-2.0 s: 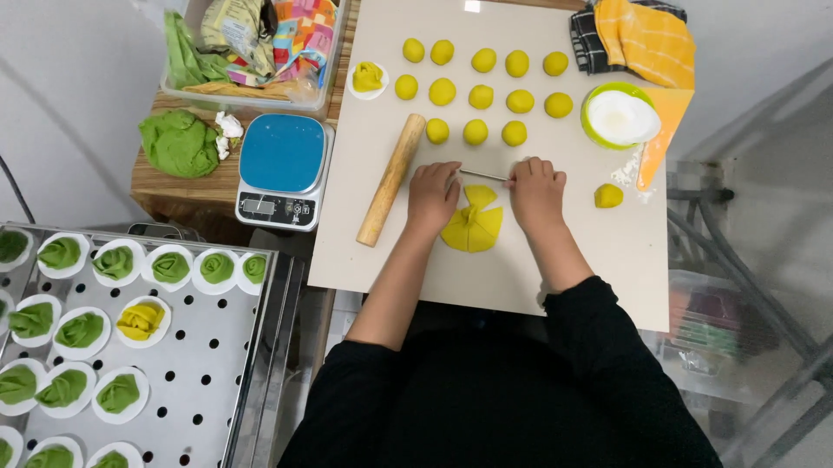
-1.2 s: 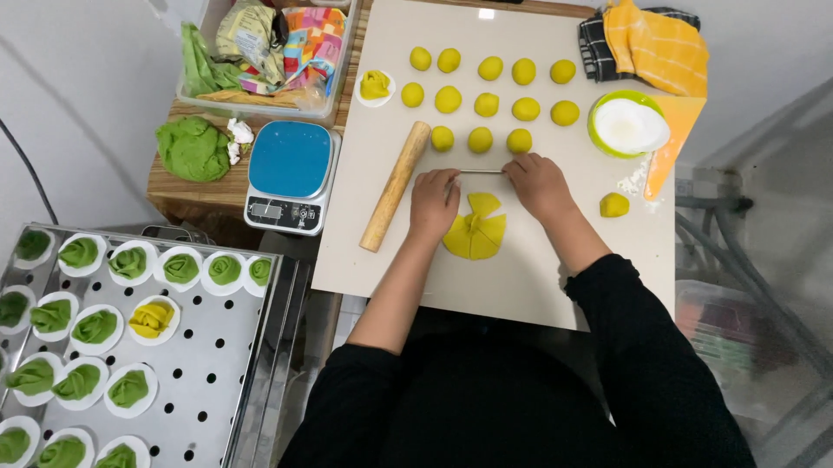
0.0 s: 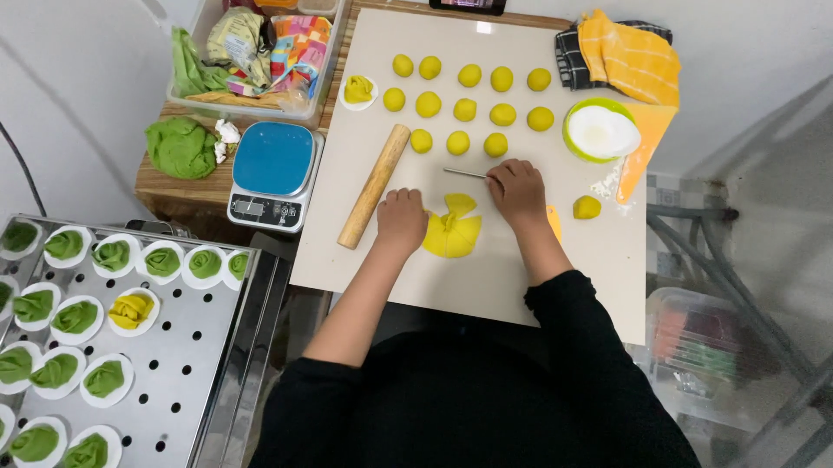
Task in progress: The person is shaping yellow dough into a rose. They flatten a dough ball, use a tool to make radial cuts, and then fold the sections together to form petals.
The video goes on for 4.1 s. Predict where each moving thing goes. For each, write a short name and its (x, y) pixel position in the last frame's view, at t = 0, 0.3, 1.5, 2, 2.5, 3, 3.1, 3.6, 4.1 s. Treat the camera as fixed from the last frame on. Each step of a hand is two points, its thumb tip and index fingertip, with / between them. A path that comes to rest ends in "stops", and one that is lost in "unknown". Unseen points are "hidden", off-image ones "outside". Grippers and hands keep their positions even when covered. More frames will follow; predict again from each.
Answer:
left hand: (426, 213)/(415, 205) (430, 212)/(424, 213) (422, 210)/(427, 200) (417, 210)/(426, 201) (417, 213)/(425, 202) (417, 212)/(424, 201) (417, 211)/(424, 201) (417, 212)/(424, 201) (413, 236)/(405, 216)
right hand: (493, 178)/(493, 177) (493, 179)/(494, 177) (495, 177)/(494, 175) (475, 225)/(480, 218) (476, 221)/(480, 221) (465, 226)/(466, 214) (466, 222)/(464, 213) (472, 219)/(472, 209) (474, 235)/(480, 227)

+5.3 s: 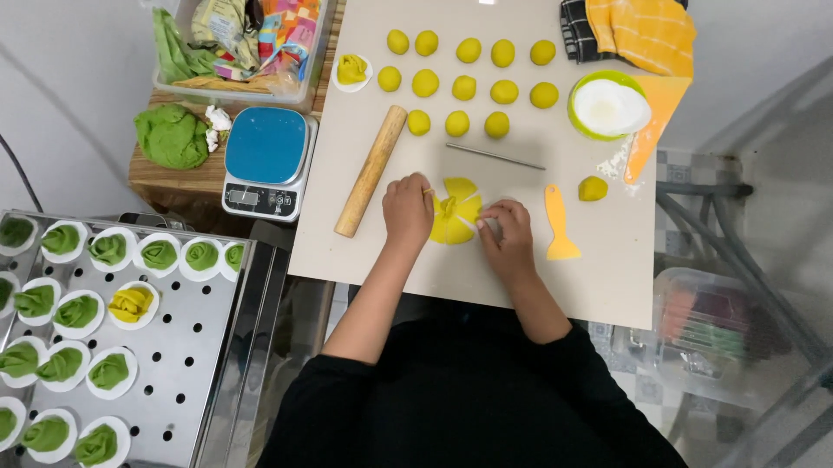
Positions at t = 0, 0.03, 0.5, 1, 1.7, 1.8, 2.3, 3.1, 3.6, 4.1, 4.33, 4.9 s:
left hand: (428, 195)/(426, 192) (428, 194)/(427, 193) (434, 187)/(436, 181) (424, 201)/(413, 190) (425, 226)/(420, 220) (427, 226)/(421, 220) (428, 227)/(421, 203) (417, 222)/(409, 193) (431, 233)/(429, 215) (441, 237)/(425, 204) stops
right hand: (480, 218)/(484, 217) (480, 218)/(484, 217) (481, 217)/(484, 216) (481, 217)/(484, 216) (481, 216)/(483, 217) (481, 217)/(483, 218) (480, 216)/(483, 215) (480, 216)/(483, 215) (482, 217)/(485, 216) (480, 219)/(483, 217) (482, 219)/(485, 216) (491, 223)/(501, 195)

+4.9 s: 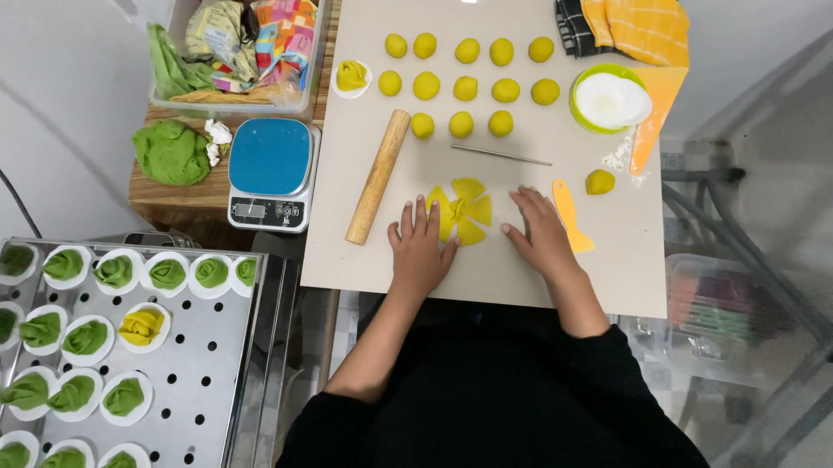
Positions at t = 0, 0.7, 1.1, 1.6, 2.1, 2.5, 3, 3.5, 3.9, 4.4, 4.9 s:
thin metal rod: (501, 155) (501, 155) (501, 155) (501, 155) (501, 155) (503, 155) (489, 174) (508, 227) (499, 240) (493, 224) (498, 217)
small orange plastic spatula: (570, 218) (570, 218) (570, 218) (570, 218) (570, 218) (587, 200) (581, 196) stops
left hand: (457, 238)/(435, 204) (462, 242)/(435, 205) (462, 242)/(435, 205) (461, 241)/(435, 206) (465, 246)/(435, 205) (466, 246)/(435, 205) (462, 242)/(434, 203) (453, 239)/(442, 209) (459, 248)/(461, 245) (447, 237)/(449, 232) (450, 243)/(448, 226)
right hand: (505, 223)/(513, 195) (505, 220)/(509, 202) (507, 220)/(509, 203) (506, 221)/(508, 204) (508, 220)/(510, 205) (528, 187)/(526, 175) (499, 177)/(502, 174) (496, 224)/(499, 223) (476, 244)/(487, 236) (492, 221)/(497, 219) (510, 212)/(506, 214)

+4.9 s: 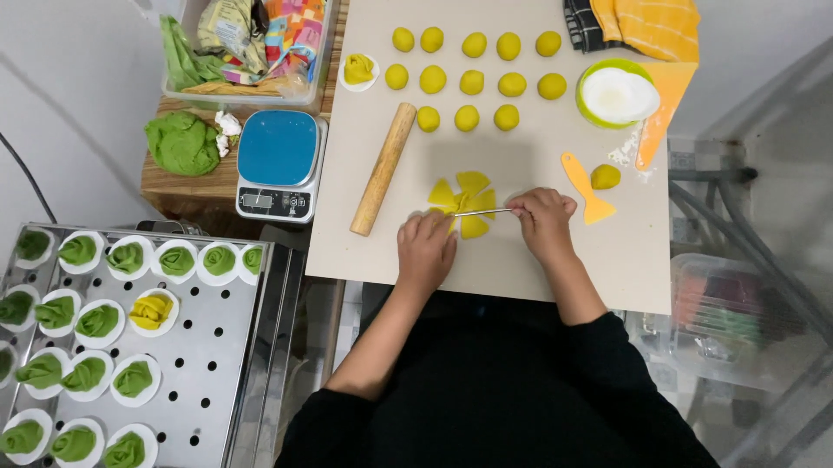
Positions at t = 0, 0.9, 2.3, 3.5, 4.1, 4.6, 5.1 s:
thin metal rod: (502, 209) (500, 211) (501, 219) (503, 223) (502, 222) (503, 227) (505, 231)
left hand: (453, 234)/(452, 217) (482, 248)/(451, 209) (473, 265)/(455, 226) (478, 265)/(462, 224) (480, 260)/(459, 217) (479, 270)/(462, 228) (478, 280)/(461, 240)
right hand: (514, 204)/(510, 207) (505, 209)/(499, 207) (498, 248)/(485, 217) (491, 258)/(484, 224) (486, 248)/(482, 214) (488, 259)/(483, 224) (488, 268)/(483, 235)

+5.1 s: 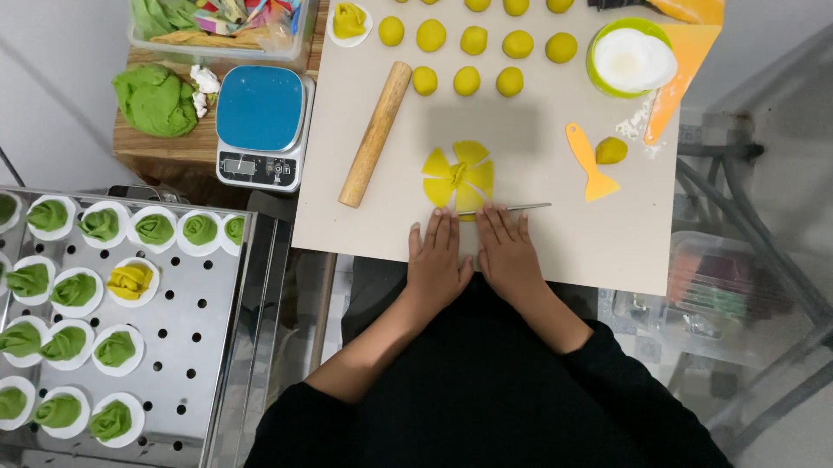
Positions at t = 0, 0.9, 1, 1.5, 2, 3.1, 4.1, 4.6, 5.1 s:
thin metal rod: (501, 209) (497, 188) (497, 189) (500, 201) (500, 193) (498, 207) (499, 212) (519, 229) (542, 191)
left hand: (471, 259)/(455, 217) (474, 243)/(452, 190) (476, 244)/(454, 193) (479, 259)/(463, 213) (485, 250)/(461, 201) (486, 254)/(462, 207) (485, 271)/(469, 228) (463, 240)/(464, 219) (471, 224)/(469, 222)
right hand: (482, 247)/(478, 212) (472, 215)/(478, 180) (472, 217)/(479, 182) (479, 239)/(486, 202) (479, 221)/(488, 185) (481, 238)/(485, 205) (482, 254)/(488, 217) (520, 229)/(517, 226) (482, 222)/(484, 209)

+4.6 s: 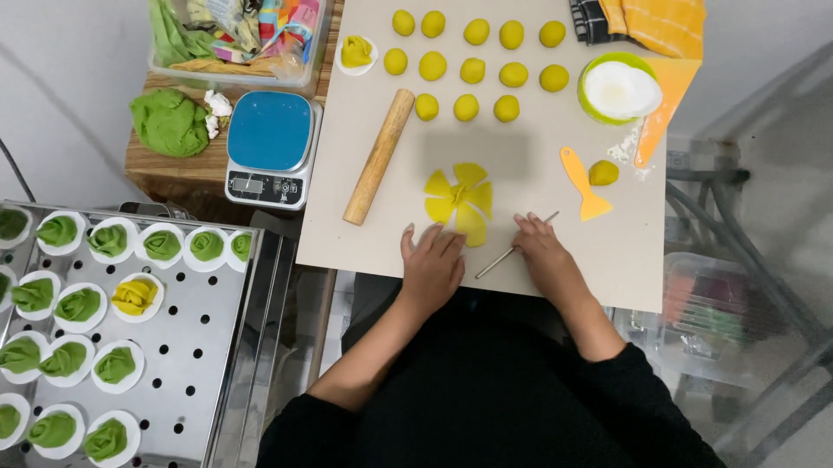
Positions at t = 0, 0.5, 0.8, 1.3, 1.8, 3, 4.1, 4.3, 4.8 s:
thin metal rod: (517, 246) (539, 208) stops
left hand: (463, 256)/(464, 235) (471, 240)/(469, 238) (469, 236)/(467, 241) (469, 241)/(467, 238) (468, 233)/(464, 235) (447, 203)/(446, 199) (445, 204)/(442, 200) (443, 204)/(443, 199) (442, 202)/(440, 193)
right hand: (518, 246)/(515, 243) (481, 239)/(483, 226) (473, 242)/(474, 233) (471, 238)/(480, 232) (472, 237)/(478, 230) (470, 203)/(466, 198) (470, 192)/(470, 191) stops

